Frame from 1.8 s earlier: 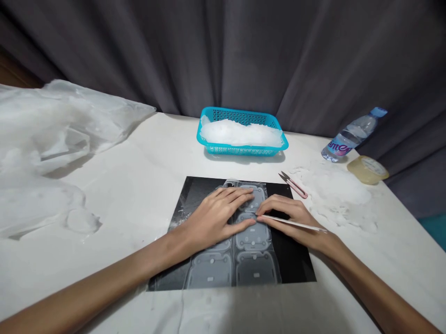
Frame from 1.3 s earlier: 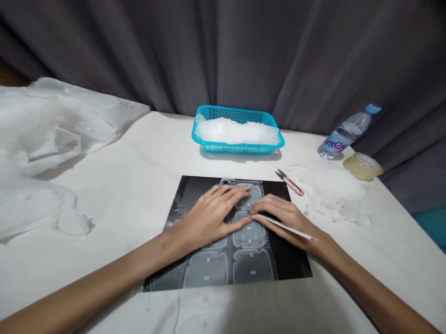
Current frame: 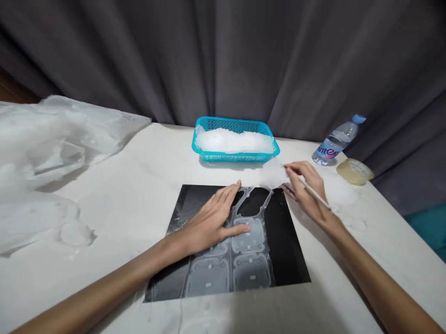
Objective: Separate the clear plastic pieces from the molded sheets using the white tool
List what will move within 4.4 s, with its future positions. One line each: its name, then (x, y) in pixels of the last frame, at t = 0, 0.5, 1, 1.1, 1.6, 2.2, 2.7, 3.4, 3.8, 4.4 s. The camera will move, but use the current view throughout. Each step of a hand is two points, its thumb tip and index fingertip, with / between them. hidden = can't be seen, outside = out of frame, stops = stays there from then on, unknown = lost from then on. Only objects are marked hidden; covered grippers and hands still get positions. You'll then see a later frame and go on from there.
white flat tool: (310, 190) (315, 236) (262, 228) (266, 226) (271, 237) (269, 215) (268, 220) (280, 201) (275, 254) (256, 264)
clear plastic piece: (272, 173) (230, 193) (234, 197) (234, 199) (232, 209) (211, 227) (212, 196) hidden hidden hidden
left hand: (251, 228)/(244, 181) (245, 198)/(237, 198) (247, 196)/(240, 200) (247, 196)/(238, 201) (247, 218)/(236, 208) (221, 245)/(217, 227) (220, 190)/(221, 191) (228, 243)/(234, 219) (217, 262)/(231, 220) (213, 276)/(230, 221)
right hand: (289, 171)/(283, 170) (280, 203)/(267, 203) (244, 210)/(249, 212) (246, 208)/(249, 213) (250, 217)/(249, 220) (262, 196)/(268, 196) (256, 202)/(256, 192) (272, 194)/(272, 183) (246, 244)/(233, 254) (223, 262)/(217, 265)

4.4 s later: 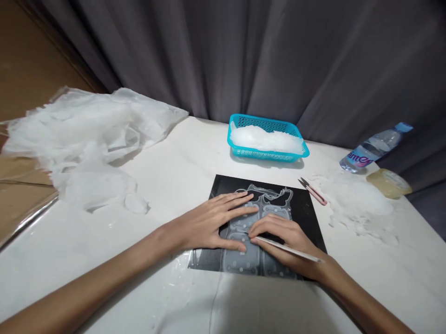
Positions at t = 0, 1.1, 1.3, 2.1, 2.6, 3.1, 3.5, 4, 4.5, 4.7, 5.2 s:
white flat tool: (288, 249) (283, 265) (277, 265) (330, 241) (263, 251) (270, 252) (271, 267) (272, 240) (267, 250) (266, 248) (270, 231)
clear plastic piece: (243, 219) (243, 219) (243, 219) (243, 197) (242, 200) (241, 204) (240, 212) (225, 219) (231, 219) (232, 218) (224, 199)
left hand: (244, 253)/(260, 209) (244, 250)/(260, 211) (244, 251)/(260, 210) (255, 203)/(250, 204) (259, 210)/(255, 201) (259, 215)/(243, 209) (258, 225)/(245, 219) (236, 239)/(236, 225) (247, 210)/(231, 223) (253, 217)/(250, 217) (236, 182)/(232, 188)
right hand: (256, 242)/(251, 244) (256, 243)/(246, 238) (255, 245)/(240, 232) (299, 209)/(274, 204) (252, 223)/(255, 220) (256, 224)/(256, 227) (259, 231)/(255, 235) (271, 214)/(270, 223) (257, 221)/(249, 212) (256, 219)/(250, 217) (269, 205)/(266, 200)

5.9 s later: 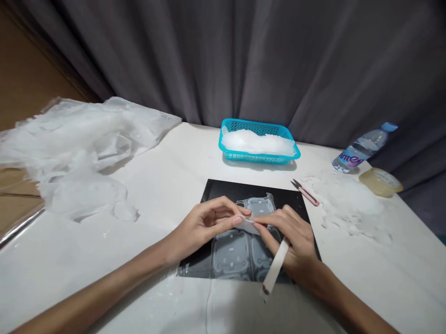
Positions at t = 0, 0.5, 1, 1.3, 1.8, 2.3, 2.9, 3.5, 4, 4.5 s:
white flat tool: (276, 264) (293, 144) (314, 201) (295, 217) (309, 227) (312, 235) (315, 226) (301, 232) (304, 248) (294, 249)
clear molded plastic sheet: (249, 248) (248, 245) (240, 250) (244, 250) (244, 250) (245, 255) stops
clear plastic piece: (247, 225) (290, 125) hidden hidden hidden hidden hidden hidden hidden hidden
left hand: (241, 219)/(243, 218) (245, 243)/(248, 208) (237, 223)/(236, 188) (261, 228)/(260, 202) (258, 208)/(256, 190) (261, 212)/(248, 214) (256, 199)/(259, 191) (261, 230)/(266, 201) stops
right hand: (261, 224)/(255, 222) (298, 129)/(296, 132) (304, 180)/(278, 183) (268, 216)/(266, 214) (279, 227)/(278, 226) (281, 238)/(279, 238) (281, 224)/(279, 223) (270, 225)/(268, 225) (273, 225)/(272, 232) (270, 231)/(258, 221)

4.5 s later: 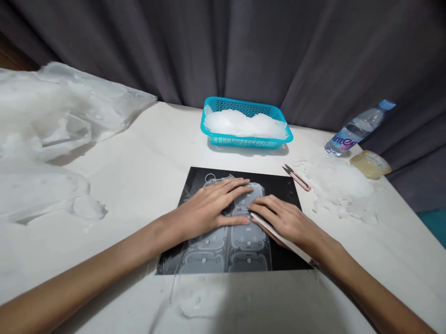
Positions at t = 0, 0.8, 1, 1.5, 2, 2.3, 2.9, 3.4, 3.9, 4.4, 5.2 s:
white flat tool: (282, 239) (343, 216) (329, 227) (274, 231) (264, 243) (272, 237) (267, 210) (277, 226) (266, 232) (287, 189) (274, 195)
clear molded plastic sheet: (227, 250) (227, 250) (227, 250) (227, 250) (227, 250) (227, 250) (243, 236) (245, 238) (245, 236) stops
clear plastic piece: (248, 197) (245, 196) (244, 193) (247, 194) (243, 191) (240, 191) (223, 208) (233, 205) (236, 209) (228, 220) (230, 217)
left hand: (248, 224)/(254, 189) (256, 192)/(250, 194) (255, 191)/(248, 196) (255, 199)/(259, 197) (255, 183)/(250, 190) (258, 197)/(243, 190) (232, 225)/(230, 210) (251, 200)/(241, 208) (253, 206)/(243, 213) (248, 223)/(236, 223) (249, 219)/(237, 223)
right hand: (258, 222)/(246, 212) (294, 188)/(282, 180) (296, 189)/(276, 186) (265, 202)/(258, 199) (251, 212)/(259, 214) (256, 206)/(255, 209) (272, 194)/(271, 196) (262, 205)/(251, 190) (256, 212)/(249, 205) (279, 186)/(274, 187) (271, 183)/(269, 182)

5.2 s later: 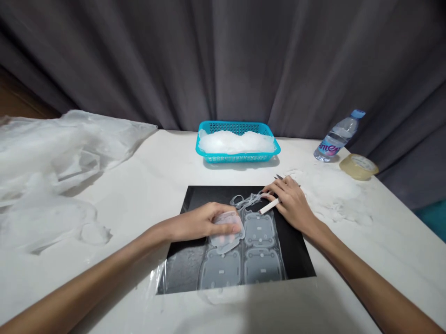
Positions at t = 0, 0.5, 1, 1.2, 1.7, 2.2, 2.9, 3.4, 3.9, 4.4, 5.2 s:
white flat tool: (269, 206) (275, 224) (262, 233) (258, 225) (267, 246) (270, 245) (269, 253) (270, 247) (265, 245) (267, 246) (271, 251)
clear molded plastic sheet: (243, 247) (243, 248) (241, 244) (241, 238) stops
clear plastic piece: (226, 231) (226, 228) (233, 215) (239, 208) (244, 220) (249, 217) (243, 219) (244, 213) (245, 209) (242, 213) (243, 215)
left hand: (243, 231)/(234, 236) (243, 223)/(239, 228) (241, 212)/(235, 213) (239, 208)/(240, 207) (246, 224)/(249, 221) (245, 228)/(249, 223) (243, 223)/(249, 219) (244, 218)/(245, 214) (244, 214)/(249, 211) (247, 215)/(248, 212) (246, 221)/(249, 215)
right hand: (265, 194)/(263, 194) (262, 206)/(257, 199) (249, 222)/(246, 195) (255, 210)/(251, 194) (258, 219)/(246, 214) (264, 215)/(254, 208) (258, 220)/(253, 212) (257, 216)/(256, 219) (258, 215)/(250, 213) (257, 216)/(254, 217) (260, 216)/(254, 215)

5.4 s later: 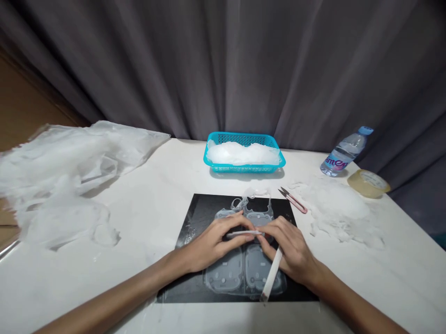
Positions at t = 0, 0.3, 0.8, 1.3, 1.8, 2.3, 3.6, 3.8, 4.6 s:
white flat tool: (272, 274) (266, 262) (269, 275) (265, 271) (268, 277) (268, 283) (271, 273) (273, 277) (276, 282)
clear plastic piece: (245, 233) (248, 225) (246, 233) (250, 237) (251, 241) (251, 242) (244, 237) (245, 238) (248, 243)
left hand: (252, 238)/(256, 235) (249, 230)/(253, 231) (247, 237)/(252, 236) (247, 241)/(251, 239) (244, 241)/(247, 239) (244, 247)/(247, 244) (240, 242)/(243, 235) (239, 245)/(246, 238) (242, 247)/(247, 242)
right hand: (261, 234)/(257, 232) (260, 231)/(256, 228) (262, 236)/(257, 234) (267, 237)/(260, 237) (258, 242)/(256, 237) (260, 243)/(256, 240) (259, 238)/(254, 239) (258, 241)/(252, 235) (260, 245)/(255, 244)

